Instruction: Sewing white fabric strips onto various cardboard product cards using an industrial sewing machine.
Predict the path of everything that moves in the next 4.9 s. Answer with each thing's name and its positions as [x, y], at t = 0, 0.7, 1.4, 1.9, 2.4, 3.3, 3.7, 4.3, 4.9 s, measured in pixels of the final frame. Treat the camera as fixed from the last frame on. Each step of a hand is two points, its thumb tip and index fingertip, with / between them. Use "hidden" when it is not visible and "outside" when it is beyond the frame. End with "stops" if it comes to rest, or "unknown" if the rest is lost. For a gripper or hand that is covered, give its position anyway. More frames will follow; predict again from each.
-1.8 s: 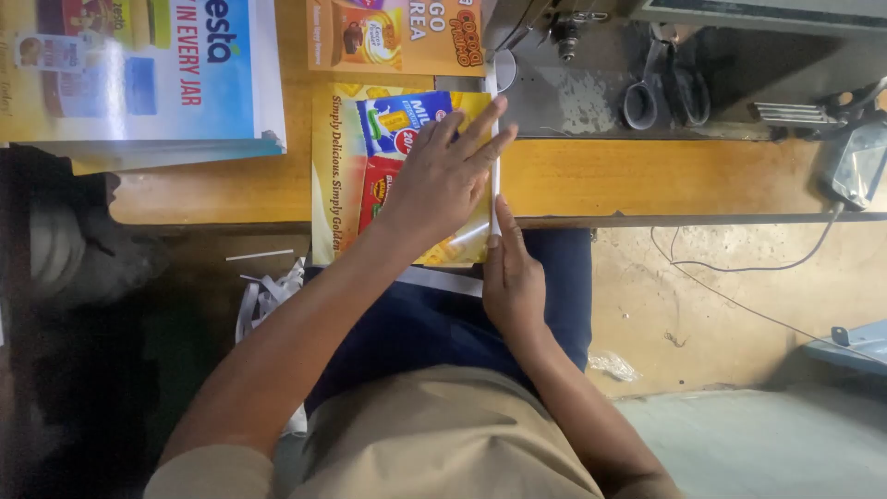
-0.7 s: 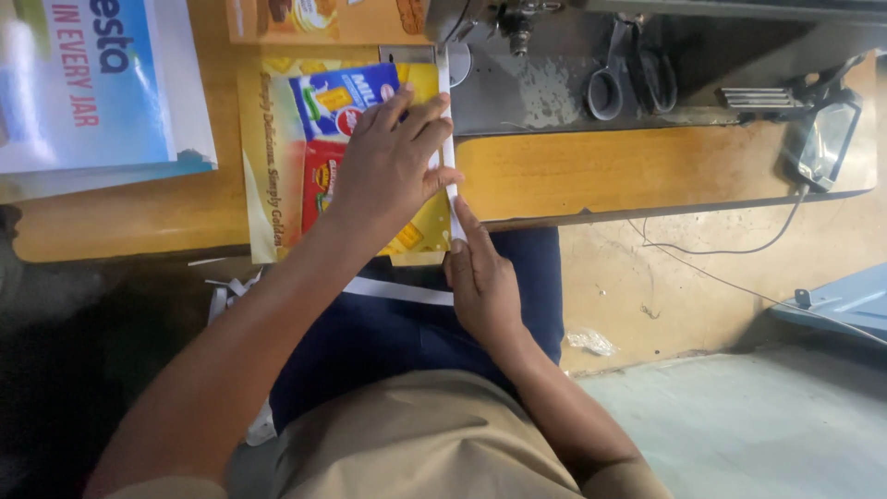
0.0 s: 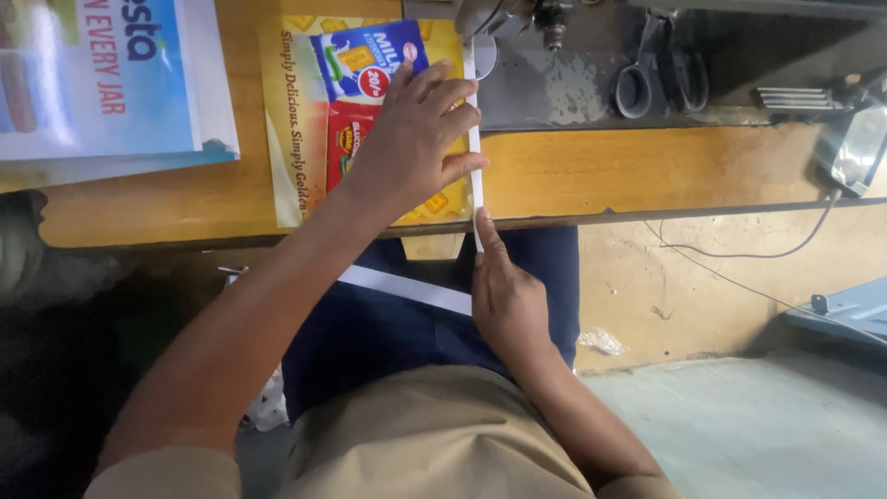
yellow biscuit product card: [367, 122] [364, 77] [360, 2] outside [353, 18] stops
pink soy sauce product card: hidden hidden hidden hidden hidden outside outside [70, 336] [364, 206]
long white fabric strip: [477, 194] [475, 180] [471, 133] [471, 109] [474, 197] [476, 166] [474, 168] [476, 183] [486, 262]
left hand: [486, 157]/[476, 119] [474, 190]/[477, 172] [443, 123]/[469, 111] [447, 84]/[468, 73] [485, 149]/[475, 122] outside outside [306, 261]/[292, 200] [495, 220]/[472, 176]
right hand: [483, 263]/[483, 216] [483, 244]/[476, 196] [478, 159]/[472, 122] [483, 131]/[471, 94] [482, 271]/[481, 225] [485, 277]/[483, 231] [485, 279]/[481, 231] [480, 290]/[479, 237] [488, 288]/[488, 242]

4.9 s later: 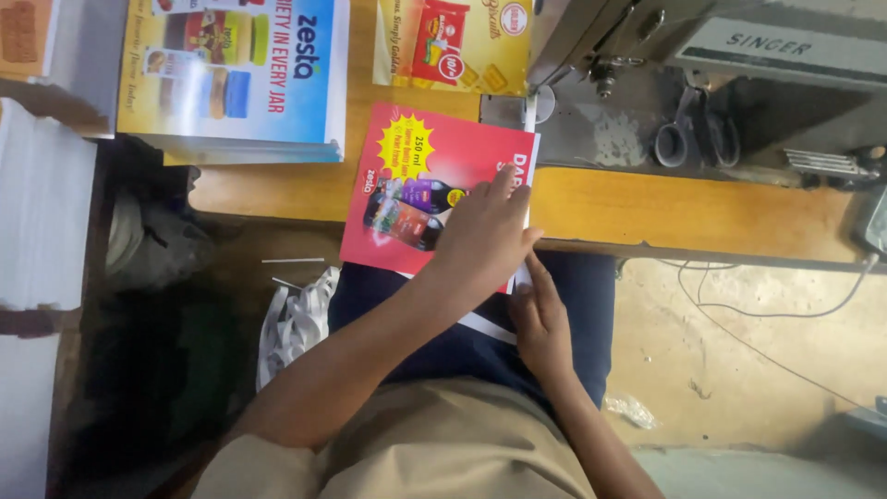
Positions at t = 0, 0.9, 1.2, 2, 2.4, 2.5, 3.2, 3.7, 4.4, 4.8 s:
pink soy sauce product card: [438, 191] [443, 184] [443, 169] [445, 169] [446, 166] [445, 164] [447, 156] [445, 156] [447, 141] [451, 109]
long white fabric strip: [524, 270] [525, 264] [521, 260] [522, 238] [523, 240] [522, 240] [524, 233] [523, 236] [526, 220] [528, 200]
left hand: [537, 231]/[522, 190] [506, 283]/[504, 227] [507, 236]/[504, 206] [530, 215]/[529, 181] [532, 228]/[527, 183] [532, 228]/[526, 184] [532, 224]/[531, 181] [530, 222]/[529, 186] [531, 207]/[529, 169] [520, 196]/[522, 186]
right hand: [523, 293]/[527, 254] [524, 290]/[531, 248] [526, 294]/[532, 256] [519, 301]/[523, 255] [516, 304]/[522, 254] [518, 303]/[523, 254] [521, 295]/[526, 245] [525, 295]/[526, 246] [525, 278]/[529, 230] [531, 250]/[531, 207]

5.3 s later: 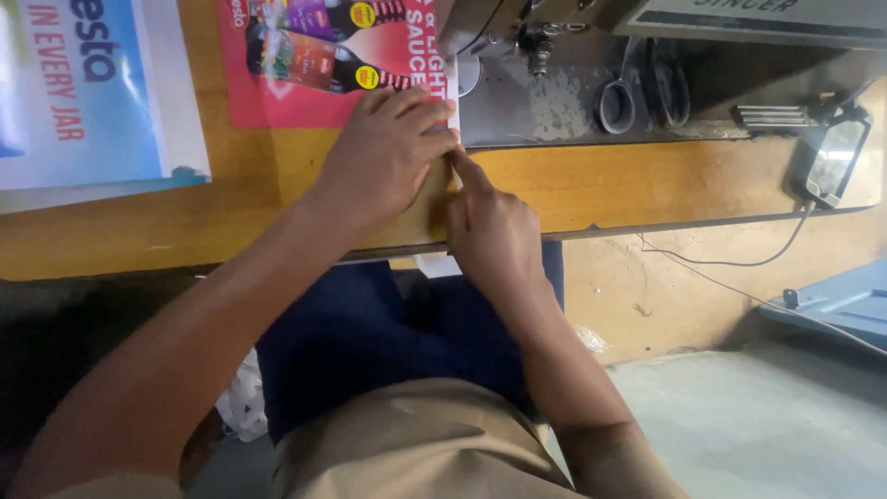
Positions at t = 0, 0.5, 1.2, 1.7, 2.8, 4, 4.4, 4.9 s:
pink soy sauce product card: [337, 50] [322, 9] [334, 55] [334, 55] hidden hidden hidden hidden
long white fabric strip: [455, 152] [448, 126] [458, 219] [459, 226] [463, 226] [458, 196] [453, 151] [450, 120]
left hand: [428, 156]/[450, 147] [449, 103]/[443, 94] [465, 172]/[456, 150] [477, 240]/[465, 212] [471, 184]/[458, 148] [473, 201]/[458, 174] [454, 177]/[460, 166] [436, 116]/[443, 113]
right hand: [464, 199]/[457, 150] [461, 147]/[450, 109] [468, 295]/[460, 247] [472, 309]/[463, 271] [469, 270]/[472, 224] [468, 273]/[462, 226] [467, 223]/[458, 185] [463, 166]/[455, 125]

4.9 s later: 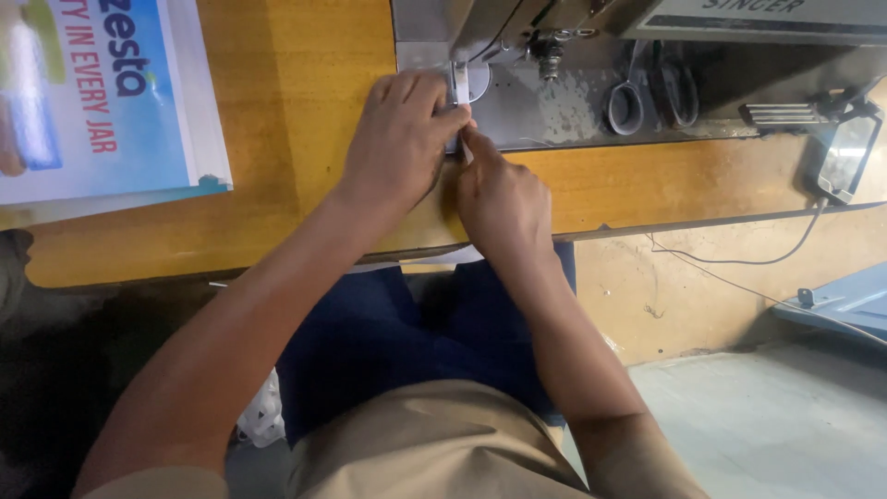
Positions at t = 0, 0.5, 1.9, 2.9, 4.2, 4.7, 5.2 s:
long white fabric strip: [464, 125] [466, 114] [495, 143] [487, 143] [492, 260] [477, 211] [472, 202]
black-handled scissors: [650, 89] [650, 89] [623, 130] outside [654, 88] stops
left hand: [450, 122]/[457, 118] [418, 51]/[434, 36] outside outside outside [460, 271]/[444, 254] [482, 185]/[476, 128]
right hand: [477, 169]/[468, 130] [475, 142]/[466, 102] [596, 181]/[611, 108] [608, 87]/[646, 72] [489, 254]/[472, 214] [481, 261]/[494, 209] [481, 262]/[477, 218]

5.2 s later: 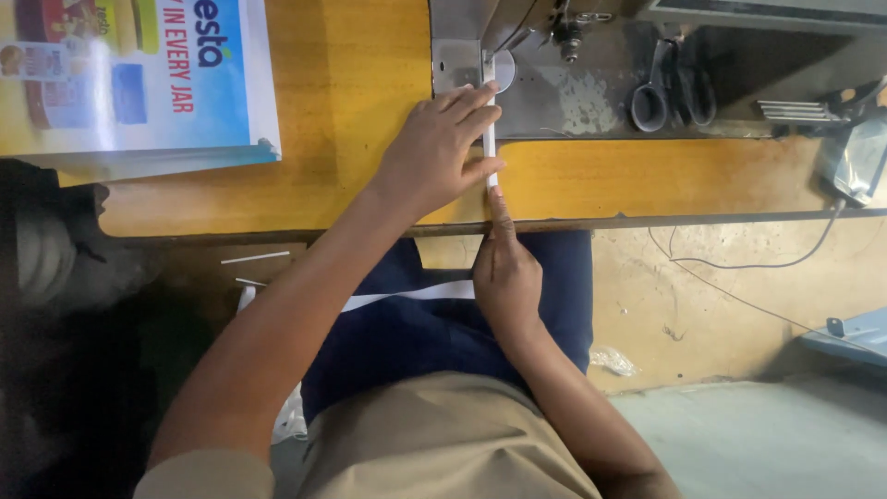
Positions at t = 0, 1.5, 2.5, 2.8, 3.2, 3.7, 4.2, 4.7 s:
long white fabric strip: [492, 180] [497, 175] [494, 178] [490, 176] [494, 179] [492, 162] stops
left hand: [502, 164]/[499, 113] [513, 192]/[500, 161] [505, 203]/[496, 175] [502, 205]/[497, 174] [506, 193]/[494, 160] [509, 175]/[493, 144] [406, 45]/outside outside
right hand: [498, 239]/[496, 195] [508, 253]/[500, 210] [505, 248]/[500, 221] [509, 257]/[502, 225] [503, 242]/[493, 209] [497, 232]/[493, 195] [502, 246]/[499, 207] [500, 248]/[498, 209]

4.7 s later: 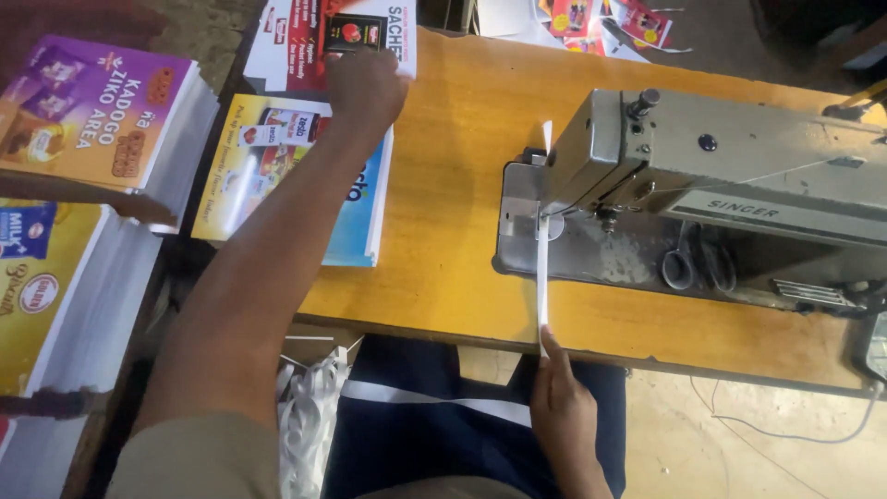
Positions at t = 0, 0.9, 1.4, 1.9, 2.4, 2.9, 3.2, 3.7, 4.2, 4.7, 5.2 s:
red and white tomato paste card: [337, 42] [472, 311] [469, 289] [470, 287] [466, 282] [467, 256] [466, 251] [469, 245] [472, 224] [474, 199] [476, 184]
long white fabric strip: [542, 298] [545, 373] [543, 353] [542, 329] [542, 329] [541, 328] [540, 322] [540, 319] [540, 298] [540, 274] [541, 260]
left hand: [400, 69]/[384, 72] [536, 397]/[529, 372] [524, 333]/[528, 309] [545, 307]/[548, 284] [554, 317]/[546, 284] [548, 296]/[541, 265] [547, 306]/[540, 275] [542, 323]/[538, 305] [532, 304]/[541, 297] [526, 273]/[535, 270] [532, 246]/[537, 245]
right hand: [544, 369]/[545, 333] [563, 366]/[552, 334] [544, 368]/[547, 336] [542, 372]/[543, 336] [538, 372]/[541, 336] [541, 364]/[542, 328] [545, 371]/[543, 335] [543, 372]/[538, 335] [542, 343]/[539, 311] [550, 303]/[540, 278] [549, 282]/[541, 255]

